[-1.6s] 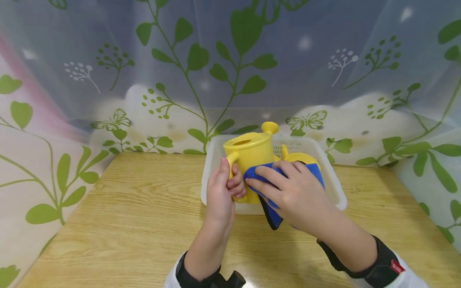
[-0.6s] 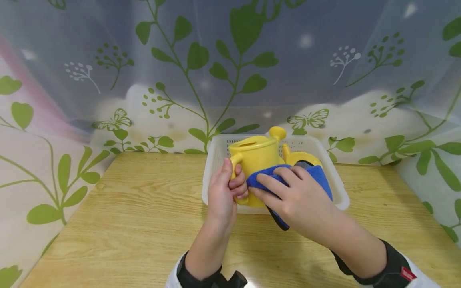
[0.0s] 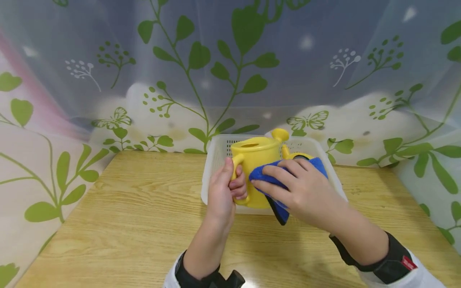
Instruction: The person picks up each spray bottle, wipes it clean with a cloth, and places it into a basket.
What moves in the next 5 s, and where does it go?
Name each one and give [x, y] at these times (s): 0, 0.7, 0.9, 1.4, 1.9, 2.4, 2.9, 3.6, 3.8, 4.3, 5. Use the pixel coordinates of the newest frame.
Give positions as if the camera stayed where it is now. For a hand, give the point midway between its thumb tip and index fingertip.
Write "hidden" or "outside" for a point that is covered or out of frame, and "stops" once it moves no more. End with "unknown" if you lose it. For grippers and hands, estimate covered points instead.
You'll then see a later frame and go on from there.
yellow watering can with sprinkler head: [256, 166] [252, 175] [257, 167] [255, 167] [259, 177] [256, 168] [258, 176] [253, 170] [254, 170] [260, 174] [259, 177]
blue cloth with black trim: [284, 182] [284, 173] [282, 185] [285, 183] [291, 176] [283, 199] [291, 181] [288, 192] [291, 200] [294, 188] [298, 190]
left hand: [234, 166] [231, 164] [230, 163] [230, 163] [233, 164] [226, 162] [233, 164] [222, 160] [221, 160] [228, 162] [228, 162]
right hand: [262, 181] [259, 171] [258, 187] [262, 181] [264, 163] [263, 200] [268, 175] [267, 187] [271, 196] [276, 174] [282, 171]

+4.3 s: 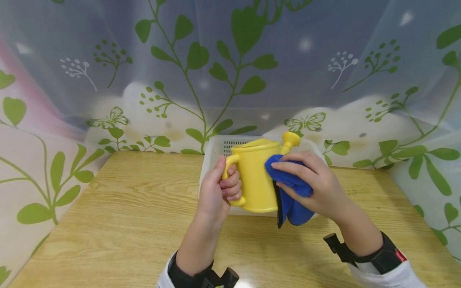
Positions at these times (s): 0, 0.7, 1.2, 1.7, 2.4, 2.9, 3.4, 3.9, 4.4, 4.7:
yellow watering can with sprinkler head: [258, 176] [258, 178] [250, 170] [253, 172] [248, 167] [251, 169] [252, 169] [245, 164] [251, 166] [257, 172]
blue cloth with black trim: [292, 190] [296, 191] [298, 212] [293, 186] [293, 193] [299, 202] [291, 174] [301, 198] [300, 191] [297, 176]
left hand: [226, 163] [226, 164] [215, 160] [218, 161] [213, 161] [214, 161] [216, 162] [209, 161] [214, 163] [220, 165]
right hand: [275, 176] [280, 173] [274, 198] [273, 168] [274, 175] [279, 179] [273, 143] [277, 171] [278, 163] [278, 143]

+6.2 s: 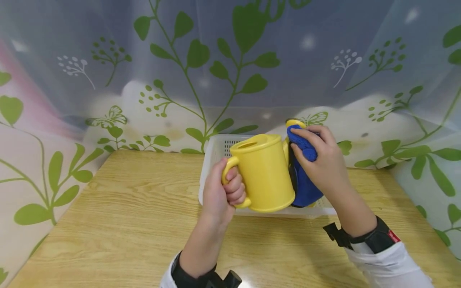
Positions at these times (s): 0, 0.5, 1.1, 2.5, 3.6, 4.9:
yellow watering can with sprinkler head: [264, 173] [258, 169] [264, 173] [245, 159] [255, 171] [269, 192]
blue cloth with black trim: [303, 171] [301, 192] [303, 188] [312, 204] [311, 180] [300, 184]
left hand: [226, 167] [219, 166] [230, 169] [232, 167] [262, 194] [272, 208]
right hand: [288, 140] [283, 162] [287, 156] [292, 172] [284, 164] [252, 176]

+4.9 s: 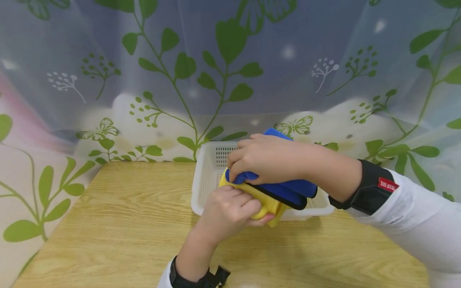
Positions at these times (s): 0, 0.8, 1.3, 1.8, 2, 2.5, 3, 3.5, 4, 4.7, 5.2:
yellow watering can with sprinkler head: [256, 194] [246, 183] [260, 199] [254, 193] [252, 188] [258, 195] [261, 196] [257, 189] stops
blue cloth with black trim: [285, 186] [316, 203] [286, 178] [302, 191] [320, 198] [300, 192] [301, 188] [336, 196] [302, 182] [319, 189] [332, 195]
left hand: [260, 210] [259, 212] [262, 220] [259, 218] [258, 216] [265, 221] [266, 221] [260, 214] [263, 217] [256, 215] [257, 215]
right hand: [239, 180] [271, 197] [238, 173] [257, 182] [273, 188] [257, 180] [255, 175] [286, 180] [254, 166] [269, 169] [281, 173]

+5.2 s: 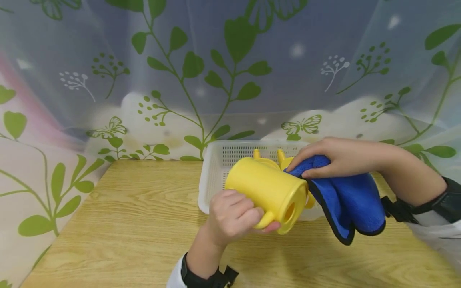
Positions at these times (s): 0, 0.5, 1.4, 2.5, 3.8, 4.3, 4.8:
yellow watering can with sprinkler head: [264, 189] [272, 197] [264, 189] [265, 191] [268, 192] [263, 189] [265, 192]
blue cloth with black trim: [343, 196] [313, 178] [348, 198] [326, 186] [326, 189] [334, 200] [331, 199]
left hand: [265, 215] [273, 221] [265, 214] stops
right hand: [290, 172] [262, 163] [293, 175] [273, 168] [273, 172] [288, 178] [286, 180]

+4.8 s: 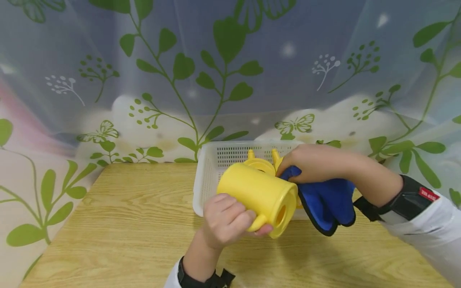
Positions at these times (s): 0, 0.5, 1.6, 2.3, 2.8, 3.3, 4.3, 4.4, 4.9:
yellow watering can with sprinkler head: [257, 194] [263, 200] [255, 195] [235, 173] [219, 164] [214, 160] [220, 159] [221, 160] [222, 167]
blue cloth with black trim: [324, 198] [322, 198] [357, 200] [364, 207] [368, 205] stops
left hand: [259, 218] [264, 223] [247, 204] [209, 170] [187, 170] [195, 164] [218, 168] [219, 169] [222, 173]
right hand: [279, 180] [271, 183] [321, 173] [349, 174] [354, 172] stops

